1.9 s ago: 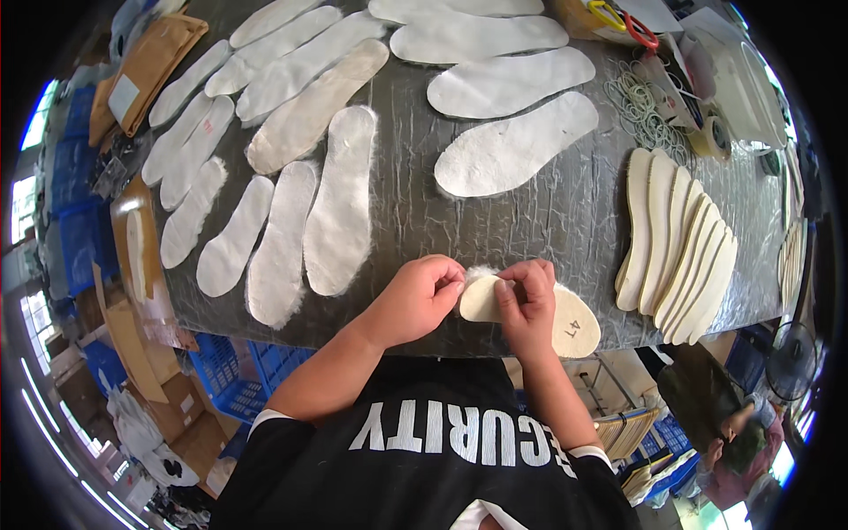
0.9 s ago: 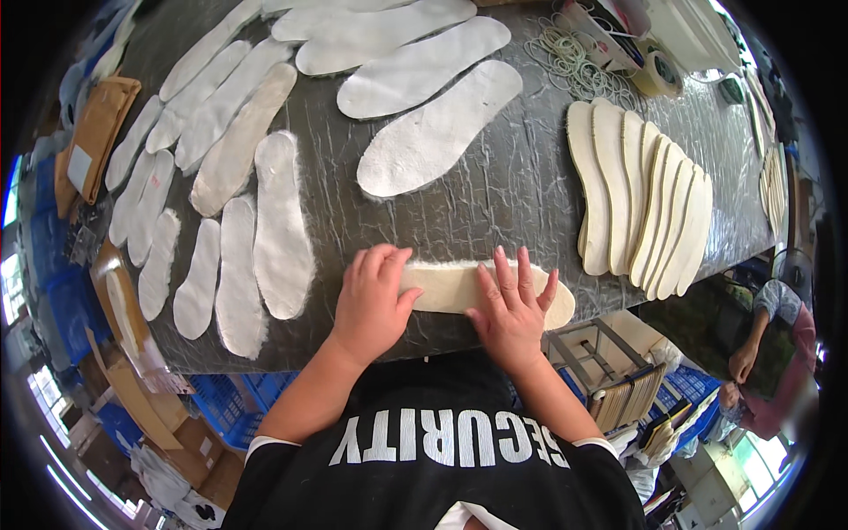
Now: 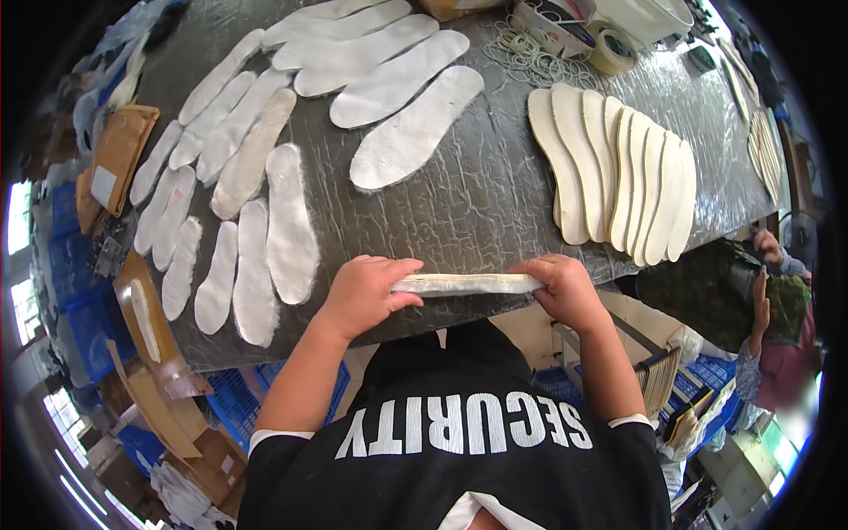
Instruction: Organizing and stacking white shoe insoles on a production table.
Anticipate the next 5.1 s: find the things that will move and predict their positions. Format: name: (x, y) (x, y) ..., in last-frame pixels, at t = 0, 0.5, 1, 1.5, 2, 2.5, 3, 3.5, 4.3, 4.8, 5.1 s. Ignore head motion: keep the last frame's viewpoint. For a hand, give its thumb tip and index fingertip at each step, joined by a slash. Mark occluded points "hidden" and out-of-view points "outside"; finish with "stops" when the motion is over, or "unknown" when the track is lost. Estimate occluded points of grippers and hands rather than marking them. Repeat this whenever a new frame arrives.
cream insole with fleece lining: (468, 282) (446, 293) (158, 312) (147, 325) stops
white fleece insole liner: (290, 225) (290, 225) (290, 225) (308, 221) (377, 240) (378, 237) (366, 237) (366, 237) (366, 237) (393, 234) (430, 234)
smooth white insole liner: (217, 278) (217, 278) (217, 278) (224, 280) (283, 307) (299, 320) stops
cream foam insole marked 47: hidden hidden hidden hidden hidden (674, 199) (664, 195) (665, 195) (521, 253) (260, 244) (347, 229)
left hand: (414, 301)/(413, 273) (417, 342)/(420, 298) (180, 349)/(155, 344) (202, 299)/(193, 293) (309, 329)/(300, 322) (422, 274)/(413, 272) (609, 266)/(631, 246) (606, 254)/(624, 242) (464, 210)/(558, 245) (252, 284)/(270, 223) (320, 279)/(324, 214)
right hand: (533, 290)/(515, 269) (464, 298)/(458, 293) (404, 284)/(384, 266) (328, 259)/(336, 235) (428, 231)/(420, 215) (636, 256)/(656, 231) (651, 260)/(654, 252) (654, 267)/(663, 254) (458, 362)/(466, 358) (466, 259)/(475, 255) (472, 260)/(480, 253)

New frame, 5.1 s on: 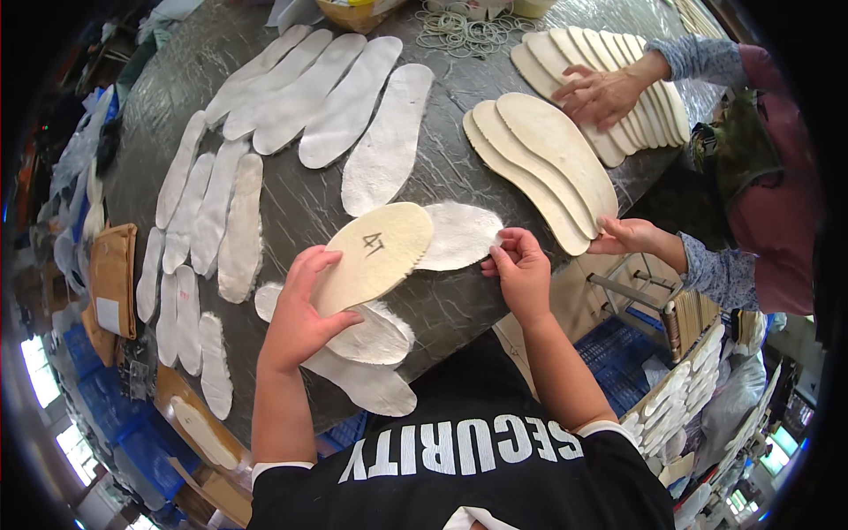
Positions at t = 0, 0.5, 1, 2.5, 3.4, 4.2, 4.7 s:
white fleece insole liner: (444, 238) hidden hidden (397, 252) hidden (397, 247) (398, 241)
cream foam insole marked 47: (364, 262) (440, 237) (444, 235) (407, 240) (424, 220) (413, 243) (415, 240)
left hand: (356, 323)/(334, 257) (414, 290)/(413, 227) (416, 290)/(416, 225) (355, 287)/(348, 269) (358, 257)/(355, 249) (363, 255)/(370, 258) (368, 245)/(378, 245)
right hand: (495, 245)/(500, 235) (497, 244)/(495, 231) (493, 244)/(488, 231) (469, 286)/(456, 213) (384, 270)/(365, 230) (399, 250)/(396, 238) (405, 235)/(410, 228)

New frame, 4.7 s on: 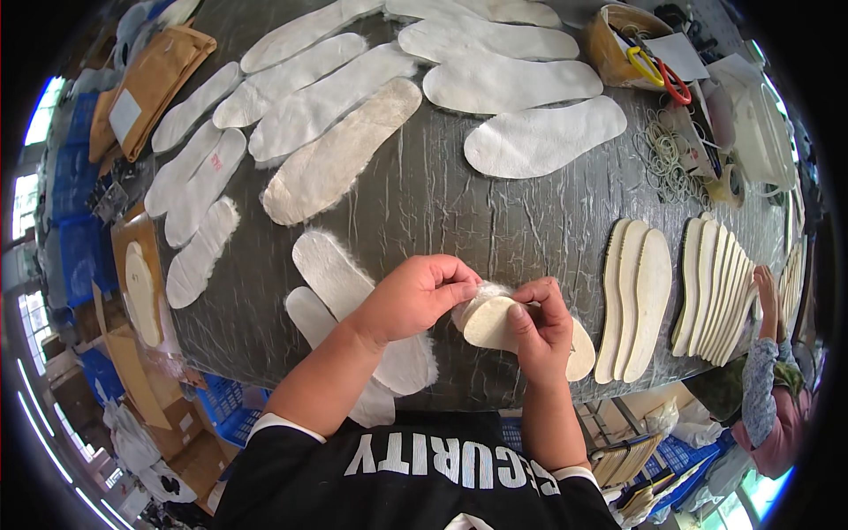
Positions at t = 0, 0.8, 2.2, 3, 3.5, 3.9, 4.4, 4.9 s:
white fleece insole liner: (485, 291) (489, 304) hidden (507, 309) (500, 311) (505, 312) hidden hidden
cream foam insole marked 47: (525, 333) (529, 340) (518, 312) (535, 307) (534, 319) (541, 311) (511, 310) (115, 275)
left hand: (471, 289)/(477, 293) (475, 307)/(484, 309) (464, 305)/(454, 277) (458, 299)/(473, 274) (465, 303)/(480, 292) (479, 305)/(497, 291) (498, 328)/(524, 264) (178, 296)/(147, 269)
right hand: (509, 308)/(515, 303) (504, 318)/(516, 306) (500, 351)/(527, 295) (550, 331)/(546, 297) (522, 320)/(531, 302) (522, 318)/(531, 304) (486, 321)/(533, 264) (448, 357)/(465, 327)

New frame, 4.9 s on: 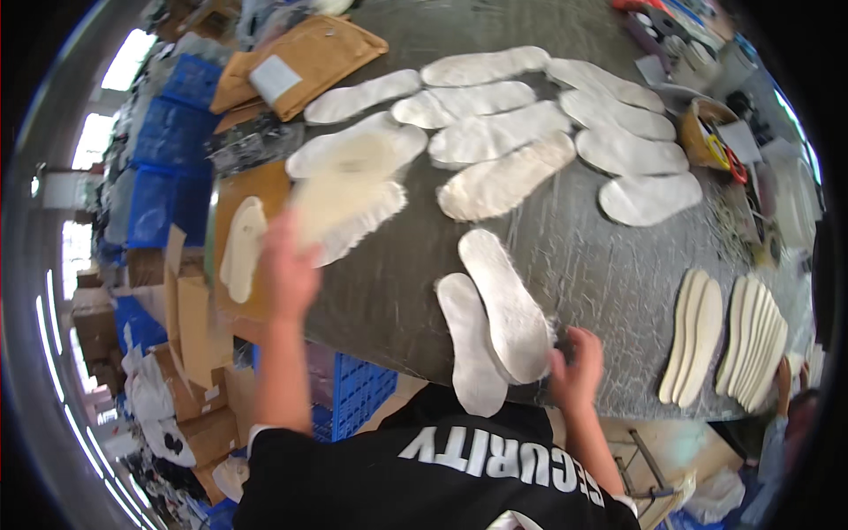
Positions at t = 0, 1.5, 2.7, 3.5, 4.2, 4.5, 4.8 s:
fluffy white fur insole liner: (506, 305) (598, 261) stops
smooth white insole liner: (470, 344) (470, 344) (577, 311) (569, 346) (558, 367) hidden hidden
cream foam insole marked 47: (342, 188) (249, 239) stops
cream foam insole marked 47: (702, 341) (705, 339) (623, 301) (571, 343) (596, 360) stops
left hand: (322, 251)/(300, 215) (613, 262)/(624, 233) (628, 368)/(621, 324) (540, 380)/(544, 317) unknown
right hand: (555, 359)/(576, 334) (678, 376)/(707, 365) (601, 382)/(607, 375) (552, 387)/(555, 379) (608, 387)/(610, 367) stops

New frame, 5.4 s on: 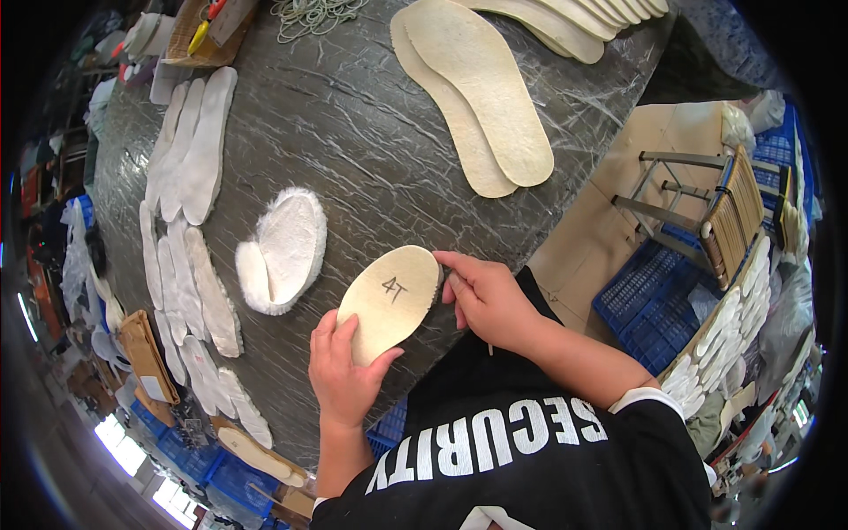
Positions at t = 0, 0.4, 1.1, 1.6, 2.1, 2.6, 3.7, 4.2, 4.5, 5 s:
smooth white insole liner: hidden hidden (345, 322) (318, 340) (331, 343) (326, 341) (314, 341) (313, 339) (323, 332) (334, 333)
cream foam insole marked 47: (387, 302) (382, 302) (312, 343) (279, 352) (261, 376) (263, 375) (243, 385) (243, 381) (258, 369) (276, 349)
left hand: (397, 353)/(352, 320) (402, 352)/(356, 319) (354, 375)/(345, 363) (345, 372)/(337, 367) (341, 362)/(343, 357) (340, 354)/(347, 353) (331, 362)/(335, 359) (330, 364)/(333, 360) (343, 354)/(342, 356) (384, 346)/(357, 320)
right hand: (455, 281)/(431, 260) (440, 307)/(429, 257) (442, 322)/(379, 278) (401, 354)/(347, 319) (364, 356)/(340, 354) (369, 349)/(345, 345) (345, 326)/(337, 322) (348, 324)/(335, 319) (363, 320)/(339, 306) (372, 297)/(354, 286)

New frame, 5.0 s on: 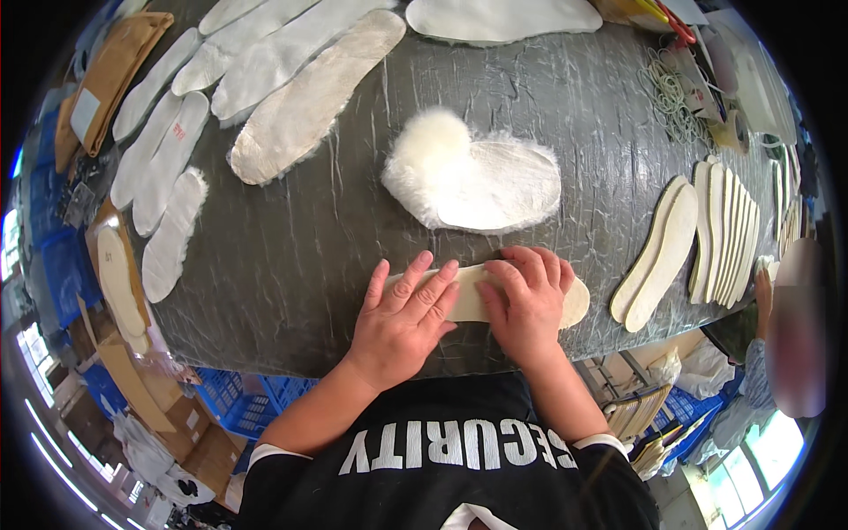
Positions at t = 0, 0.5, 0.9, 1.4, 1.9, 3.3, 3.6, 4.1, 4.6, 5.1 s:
fluffy white fur insole liner: (473, 176) (473, 176) (473, 176) (473, 176) (473, 176) (479, 294) (481, 306) (478, 297) (532, 314) (540, 307)
smooth white insole liner: (448, 290) (460, 303) (470, 314) hidden hidden hidden hidden hidden hidden hidden
cream foam insole marked 47: (477, 294) (475, 291) (482, 292) (463, 298) (162, 284) (116, 294) stops
cream foam insole: (666, 256) (666, 256) (666, 256) (666, 256) (666, 256) (666, 256) (666, 256) (666, 256) (666, 256) (649, 247)
left hand: (441, 327)/(451, 289) (433, 327)/(439, 279) (423, 322)/(432, 291) (440, 333)/(441, 280) (171, 357)/(142, 341) (442, 259)/(456, 255) (377, 301)/(381, 295) (317, 341)/(336, 331) (523, 286)/(541, 275) (610, 298)/(628, 287)
right hand: (485, 287)/(493, 268) (512, 324)/(501, 269) (522, 320)/(507, 284) (450, 358)/(454, 276) (509, 280)/(519, 254) (435, 354)/(431, 312) (428, 354)/(452, 293) (463, 316)/(460, 298) (480, 350)/(484, 345) (635, 286)/(665, 271)

